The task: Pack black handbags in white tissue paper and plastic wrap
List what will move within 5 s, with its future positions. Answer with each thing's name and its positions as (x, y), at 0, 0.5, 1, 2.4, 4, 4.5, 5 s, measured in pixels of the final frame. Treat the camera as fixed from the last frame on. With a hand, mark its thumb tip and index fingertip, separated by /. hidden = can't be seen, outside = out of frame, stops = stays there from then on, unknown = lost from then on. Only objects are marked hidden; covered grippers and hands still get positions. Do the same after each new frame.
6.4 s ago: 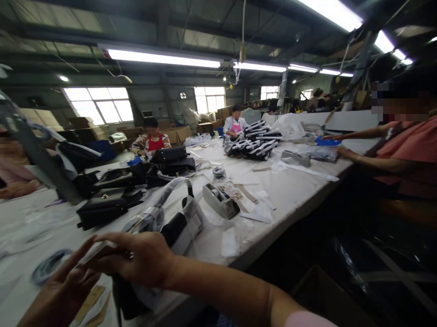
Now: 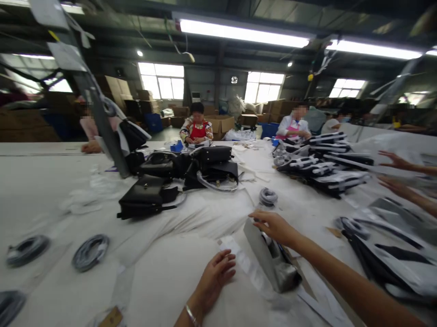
black handbag with gold clasp: (145, 197) (145, 195) (128, 183) (199, 314) (202, 297) (204, 295) (205, 293)
left hand: (228, 256)/(230, 252) (220, 249)/(229, 247) (214, 251)/(225, 246) outside/(194, 318) unknown
right hand: (253, 223)/(246, 217) (151, 191)/(155, 189) (135, 163)/(137, 164) outside/(221, 308) (206, 305)/(213, 303) (283, 203)/(284, 192) (276, 192)/(273, 180)

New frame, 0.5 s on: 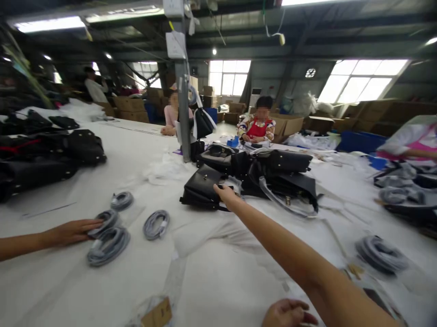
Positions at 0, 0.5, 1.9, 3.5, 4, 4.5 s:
black handbag with gold clasp: (207, 188) (206, 174) outside outside outside outside
left hand: (300, 312)/(304, 306) (304, 321)/(310, 312) outside unknown
right hand: (212, 186)/(214, 184) (212, 154)/(212, 155) outside outside (435, 289)/outside outside/(433, 242)

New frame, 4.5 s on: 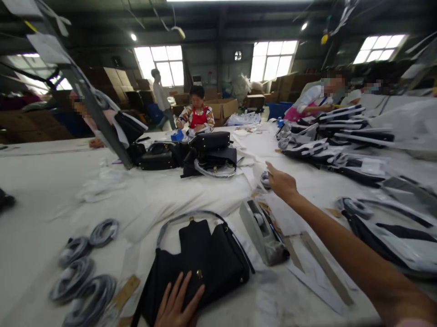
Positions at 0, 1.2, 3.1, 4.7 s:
white tissue paper sheet: hidden (185, 270) (195, 260) hidden
left hand: (189, 305)/(205, 288) (194, 314)/(201, 294) (200, 289)/(197, 262) unknown
right hand: (269, 175)/(267, 163) (199, 288)/(200, 272) unknown

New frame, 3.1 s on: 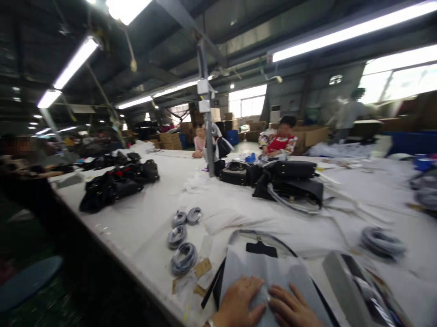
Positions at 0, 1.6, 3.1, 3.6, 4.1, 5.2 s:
black handbag with gold clasp: (265, 277) hidden hidden hidden hidden (264, 291)
white tissue paper sheet: (265, 280) hidden hidden hidden hidden (264, 296)

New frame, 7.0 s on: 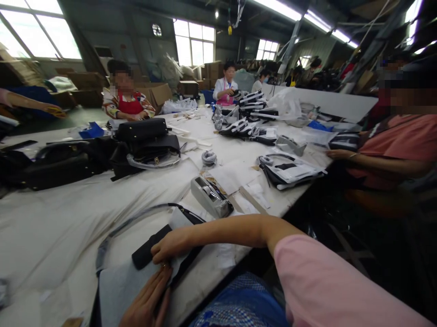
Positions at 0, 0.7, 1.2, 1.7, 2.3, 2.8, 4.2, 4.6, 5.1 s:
black handbag with gold clasp: (147, 268) (153, 268) hidden hidden (157, 263) (156, 267) (154, 269) (156, 271) (159, 269)
flat white foam strip: hidden hidden hidden (189, 153) (160, 201) (159, 264) stops
right hand: (163, 262)/(164, 264) (166, 268)/(164, 268) (176, 162)/(177, 161) (194, 158)/(193, 152) (162, 198)/(146, 193) (170, 277)/(157, 277) (168, 274)/(159, 273) (205, 275)/(195, 278) (216, 260)/(210, 260)

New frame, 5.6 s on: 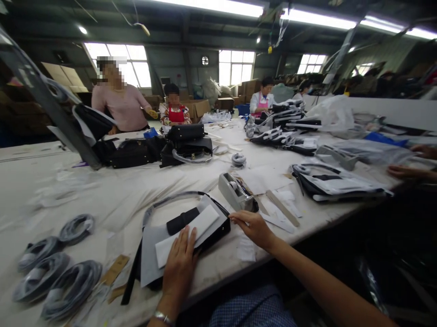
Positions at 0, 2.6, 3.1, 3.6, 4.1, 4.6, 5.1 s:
long white foam padding roll: hidden hidden hidden hidden (206, 272) (206, 245) (197, 249)

